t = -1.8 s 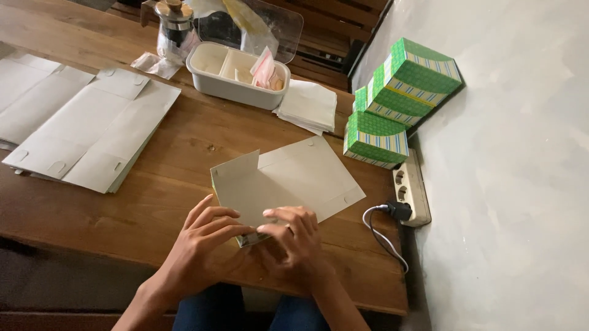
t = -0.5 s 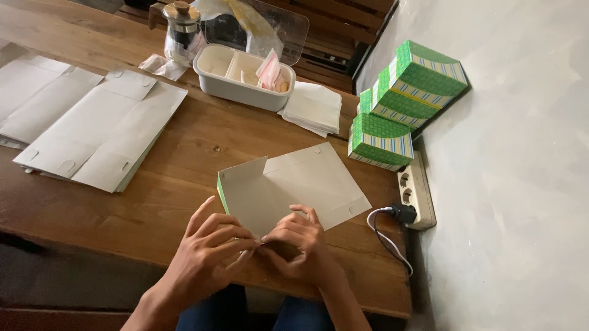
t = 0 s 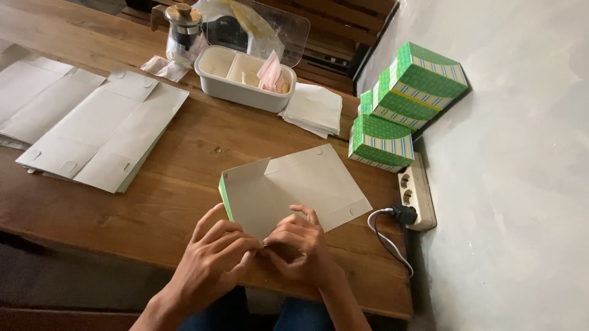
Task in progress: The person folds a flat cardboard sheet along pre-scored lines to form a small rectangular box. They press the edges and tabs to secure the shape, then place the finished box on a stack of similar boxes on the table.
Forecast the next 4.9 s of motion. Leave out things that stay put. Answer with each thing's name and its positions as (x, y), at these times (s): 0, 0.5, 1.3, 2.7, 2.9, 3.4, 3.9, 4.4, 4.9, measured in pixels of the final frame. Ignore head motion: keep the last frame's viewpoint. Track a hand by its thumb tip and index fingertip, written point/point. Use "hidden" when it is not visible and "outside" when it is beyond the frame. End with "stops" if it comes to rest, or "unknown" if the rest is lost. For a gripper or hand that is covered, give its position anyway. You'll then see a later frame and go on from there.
green and white cardboard box: (286, 196) (287, 196) (290, 197) (274, 209) (270, 212) (280, 231) (276, 237) (267, 217) (270, 208)
left hand: (257, 250)/(258, 247) (255, 252)/(263, 238) (254, 248)/(251, 245) (216, 253)/(227, 244) (215, 252)/(223, 241) (241, 270)/(240, 275) (235, 283)/(239, 286) (247, 272)/(255, 273) (250, 269)/(241, 274)
right hand: (262, 246)/(266, 246) (264, 244)/(266, 243) (262, 245)/(264, 245) (279, 269)/(288, 230) (279, 273)/(284, 236) (270, 294)/(285, 258) (289, 274)/(287, 272) (265, 262)/(263, 254) (253, 255)/(250, 255)

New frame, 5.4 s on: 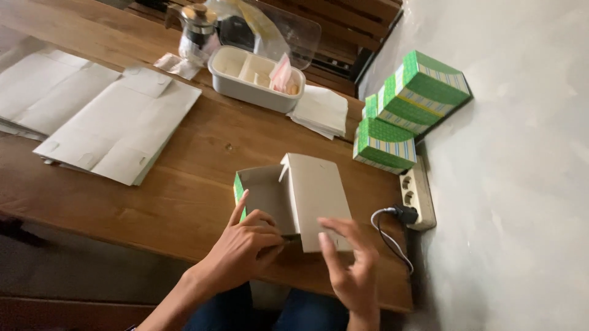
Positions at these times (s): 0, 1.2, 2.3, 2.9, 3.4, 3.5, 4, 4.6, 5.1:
left hand: (280, 247)/(276, 253) (298, 224)/(295, 232) (304, 239)/(304, 242) (309, 240)/(297, 251) (305, 240)/(304, 248) (304, 243)/(308, 243) (307, 253)/(309, 249) (305, 251)/(298, 251) (307, 245)/(293, 255)
right hand: (325, 236)/(318, 223) (308, 243)/(309, 256) (311, 238)/(307, 247) (312, 240)/(306, 240) (315, 242)/(302, 253) (312, 242)/(302, 248) (316, 243)/(304, 244) (332, 240)/(312, 247) (328, 241)/(319, 259)

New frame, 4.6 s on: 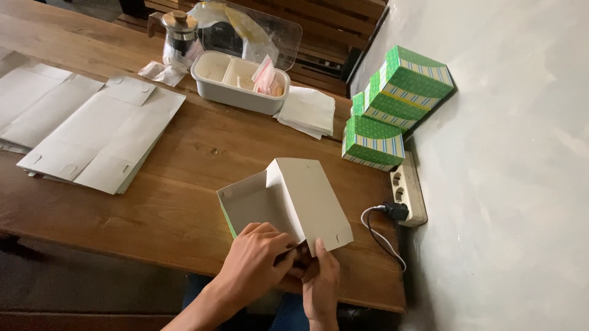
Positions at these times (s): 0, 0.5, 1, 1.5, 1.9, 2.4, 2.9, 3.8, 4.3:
green and white cardboard box: (284, 208) (287, 208) (269, 202) (265, 191) (272, 191) (262, 188) (265, 206) (274, 211) (275, 210)
left hand: (292, 252)/(286, 253) (294, 246)/(281, 258) (284, 240)/(271, 250) (294, 230)/(273, 246) (255, 253)/(243, 229) (282, 275)/(303, 254) (327, 252)/(321, 243) (245, 253)/(261, 249) (261, 259)/(263, 246)
right hand: (321, 241)/(301, 249) (317, 242)/(308, 261) (305, 226)/(296, 232) (303, 216)/(313, 233) (311, 200)/(317, 216) (301, 171)/(300, 170) (326, 195)/(360, 153) (320, 257)/(316, 256) (320, 256)/(317, 256)

